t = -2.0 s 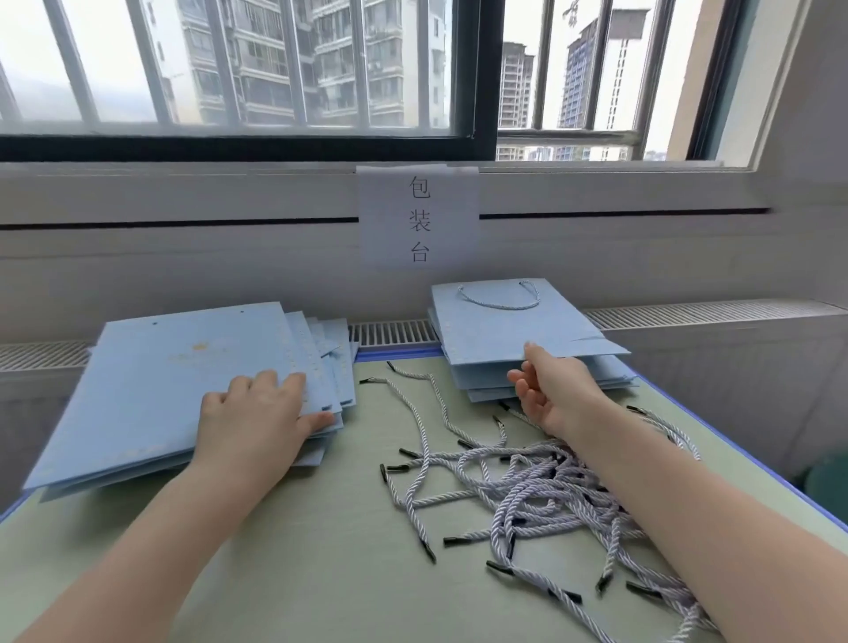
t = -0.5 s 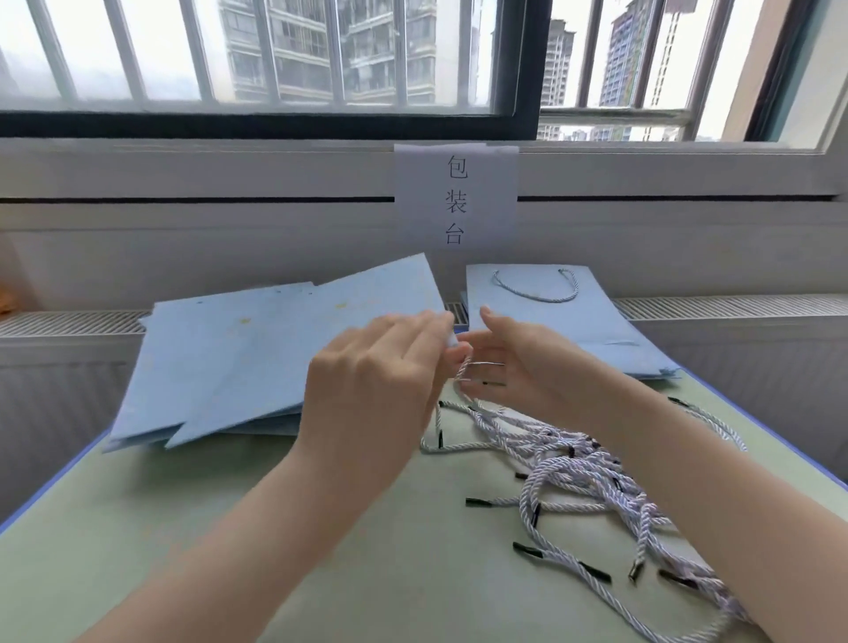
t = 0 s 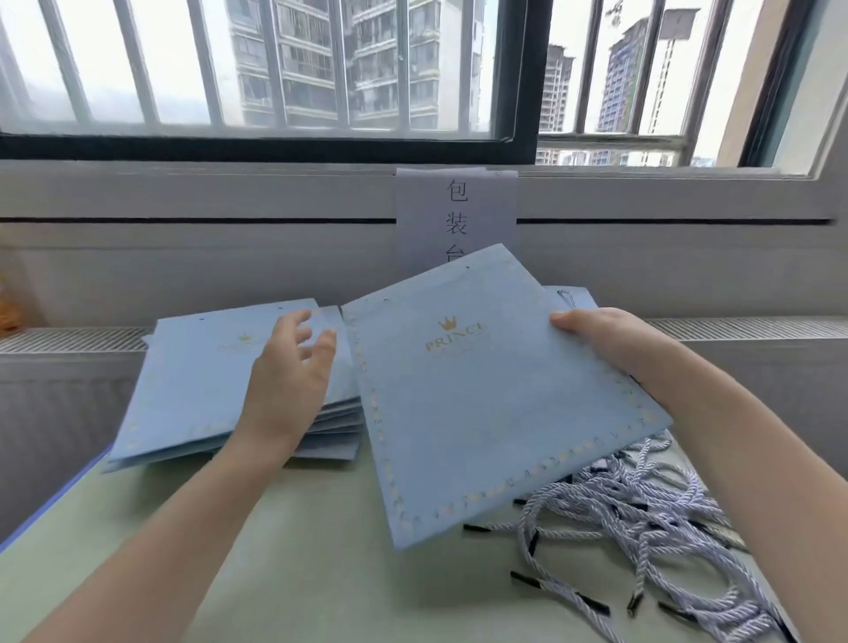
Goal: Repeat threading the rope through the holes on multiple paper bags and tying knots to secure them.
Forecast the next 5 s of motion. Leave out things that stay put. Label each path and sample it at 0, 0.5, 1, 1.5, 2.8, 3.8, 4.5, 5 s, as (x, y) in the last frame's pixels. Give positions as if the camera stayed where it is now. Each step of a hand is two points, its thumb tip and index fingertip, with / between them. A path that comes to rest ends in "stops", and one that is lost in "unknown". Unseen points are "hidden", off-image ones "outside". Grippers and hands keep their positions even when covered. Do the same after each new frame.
light blue PRINCE paper bag: (493, 391) (556, 496) (521, 545) (525, 563) (524, 564) (518, 567) (536, 531) (523, 541)
silver twisted rope with black tips: hidden (597, 377) (454, 407) (453, 408) (441, 412) (442, 406) (515, 305) (407, 324)
left hand: (330, 325)/(313, 306) (389, 378)/(408, 372) (425, 411)/(418, 418) (425, 439)/(414, 436) (389, 441)/(419, 435) (408, 427)/(428, 422) (413, 414)/(417, 389) (415, 348)/(421, 310)
right hand: (544, 320)/(537, 346) (582, 313)/(549, 306) (458, 391)/(455, 411) (456, 399)/(452, 402) (437, 409)/(440, 411) (442, 392)/(436, 391) (545, 289)/(524, 287) (440, 373)/(433, 399)

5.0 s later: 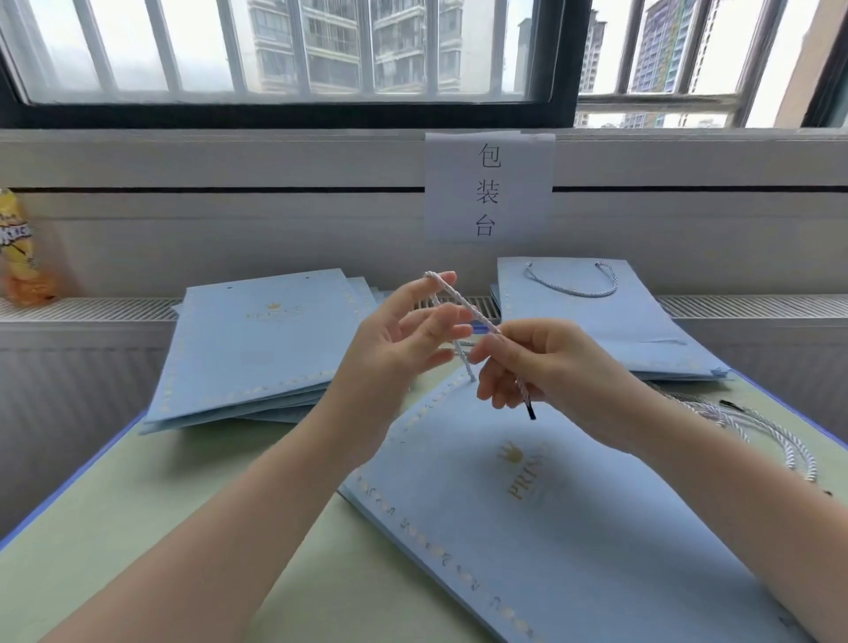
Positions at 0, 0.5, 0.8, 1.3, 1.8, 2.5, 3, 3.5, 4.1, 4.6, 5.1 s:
light blue PRINCE paper bag: (576, 517) (576, 517) (571, 523) (589, 504) (588, 488) (589, 497) (595, 503) (596, 511) (594, 440) (486, 321) (512, 214)
silver twisted rope with black tips: (448, 288) (419, 324) (436, 317) (493, 339) (501, 345) (490, 342) (476, 345) (522, 320) (615, 276) (472, 268) (472, 198)
left hand: (459, 310)/(462, 273) (426, 385)/(398, 405) (413, 462)/(367, 454) (421, 396)/(418, 405) (427, 377)/(424, 384) (421, 404)/(426, 392) (422, 418)/(435, 402) (423, 399)/(428, 413) (429, 324)/(409, 332) (318, 264)/(317, 276) (360, 288)/(351, 249)
right hand: (481, 341)/(473, 368) (492, 319)/(464, 352) (516, 283)/(489, 287) (435, 397)/(432, 401) (426, 395)/(441, 393) (421, 401)/(441, 397) (425, 390)/(439, 402) (525, 273)/(517, 320) (633, 248)/(632, 276) (599, 278)/(609, 252) (594, 244)/(589, 235)

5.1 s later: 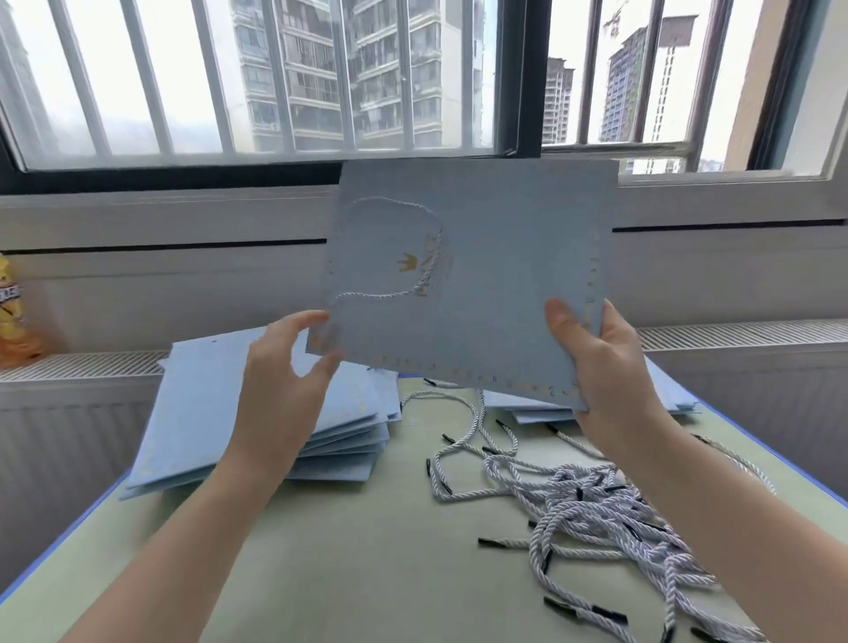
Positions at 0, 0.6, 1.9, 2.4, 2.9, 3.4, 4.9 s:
light blue PRINCE paper bag: (470, 276) (371, 398) (477, 485) (556, 582) (556, 582) (556, 582) (537, 589)
silver twisted rope with black tips: hidden hidden (553, 282) (476, 385) (462, 370) (453, 415) (473, 441)
left hand: (336, 344)/(327, 307) (314, 333)/(347, 338) (384, 415)/(384, 419) (380, 407)/(381, 437) (417, 388)/(432, 412) (432, 419)/(442, 422) (407, 419)/(440, 412)
right hand: (549, 297)/(544, 289) (440, 452)/(418, 412) (581, 272)/(586, 287) (486, 376)/(479, 380) (495, 359)/(481, 363) (431, 432)/(425, 415) (459, 439)/(440, 431)

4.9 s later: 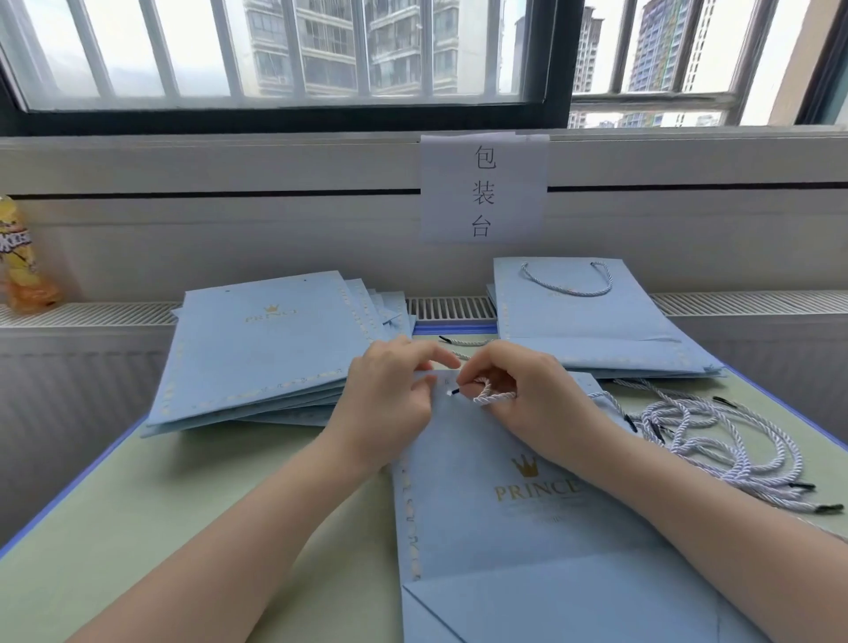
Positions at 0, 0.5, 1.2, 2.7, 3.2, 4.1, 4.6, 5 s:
light blue PRINCE paper bag: (556, 537) (552, 537) (552, 533) (536, 543) (530, 538) (542, 536) (540, 544) (538, 546)
silver twisted rope with black tips: (493, 395) (488, 405) (490, 401) (463, 450) (444, 423) (491, 327) (503, 365) (523, 406)
left hand: (427, 370)/(460, 365) (429, 350)/(455, 352) (444, 331)/(471, 330) (416, 335)/(392, 381) (428, 361)/(383, 394) (475, 341)/(489, 356) (477, 403)/(473, 365) (470, 391)/(463, 367)
right hand: (478, 392)/(460, 383) (457, 398)/(443, 388) (435, 387)/(454, 363) (441, 441)/(456, 420) (444, 415)/(456, 413) (502, 313)/(480, 320) (532, 307)/(526, 330) (540, 306)/(511, 306)

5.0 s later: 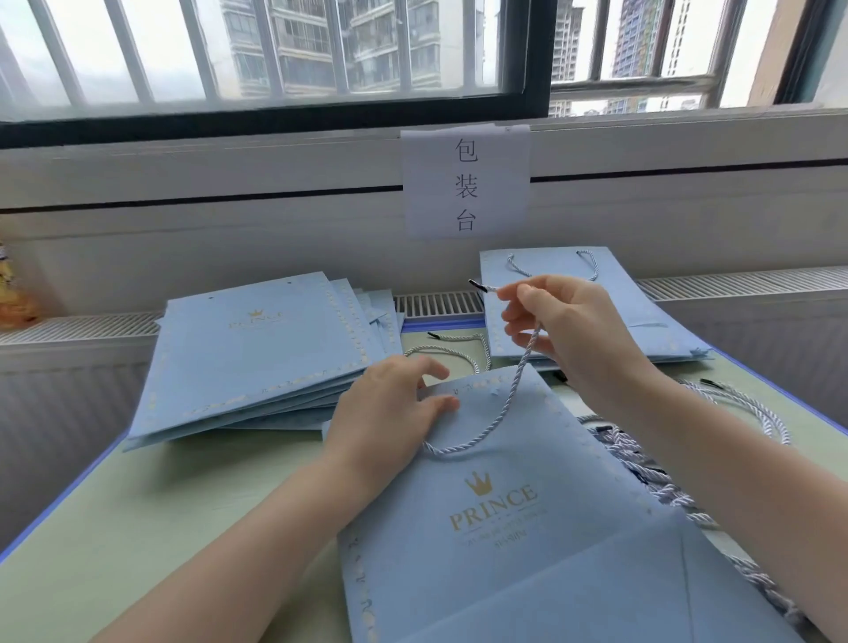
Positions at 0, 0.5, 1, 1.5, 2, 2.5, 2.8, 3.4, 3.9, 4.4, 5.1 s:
light blue PRINCE paper bag: (530, 537) (517, 539) (520, 545) (512, 540) (513, 538) (510, 537) (515, 536) (514, 534) (515, 531) (514, 528) (514, 520)
silver twisted rope with black tips: (510, 398) (506, 429) (492, 430) (486, 413) (475, 426) (478, 429) (492, 425) (485, 411) (481, 419) (499, 419) (499, 431)
left hand: (457, 386)/(449, 362) (411, 373)/(405, 379) (449, 387)/(426, 377) (438, 390)/(418, 383) (440, 387)/(418, 380) (440, 378)/(417, 371) (445, 377)/(421, 370) (440, 372)/(436, 349) (446, 361)/(436, 335) (441, 352)/(431, 320) (438, 350)/(425, 328)
right hand: (523, 297)/(493, 298) (467, 358)/(460, 368) (454, 377)/(463, 385) (472, 371)/(496, 391) (464, 388)/(487, 399) (465, 388)/(482, 400) (462, 369)/(482, 389) (460, 360)/(478, 378) (459, 364)/(491, 375) (464, 344)/(478, 375) (452, 344)/(466, 322)

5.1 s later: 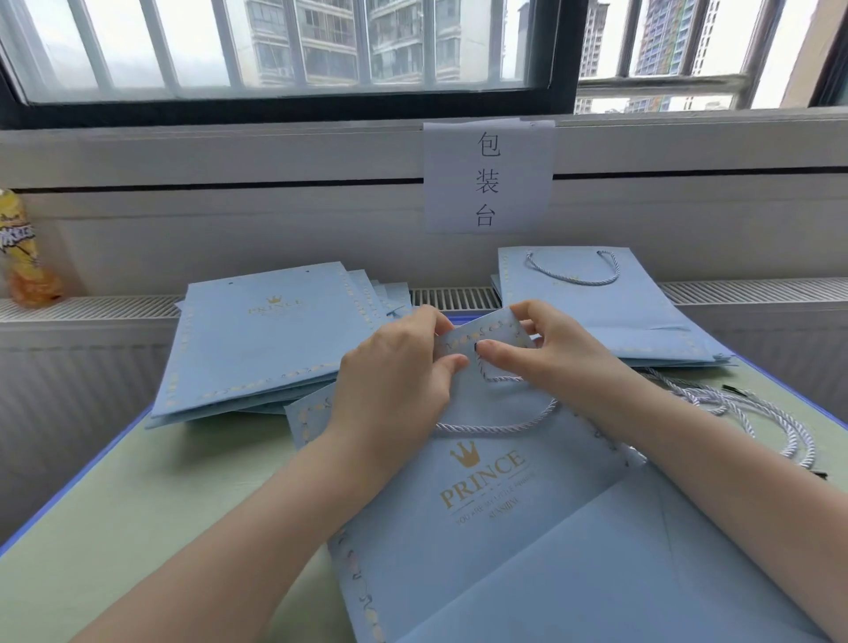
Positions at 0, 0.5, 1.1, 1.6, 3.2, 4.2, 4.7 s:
light blue PRINCE paper bag: (530, 517) (514, 531) (512, 538) (509, 537) (500, 423) (452, 200) (464, 258)
silver twisted rope with black tips: (517, 428) (481, 480) (479, 494) (479, 501) (513, 374) (404, 247) (332, 285)
left hand: (459, 344)/(446, 321) (435, 365)/(451, 362) (465, 365)/(451, 365) (463, 367)/(469, 368) (425, 314)/(386, 271) (361, 283)/(383, 292) (464, 330)/(460, 280)
right hand: (473, 339)/(487, 317) (454, 358)/(476, 328) (459, 349)/(469, 332) (469, 339)/(464, 335) (590, 297)/(583, 294) (486, 356)/(451, 341) (566, 299)/(537, 306)

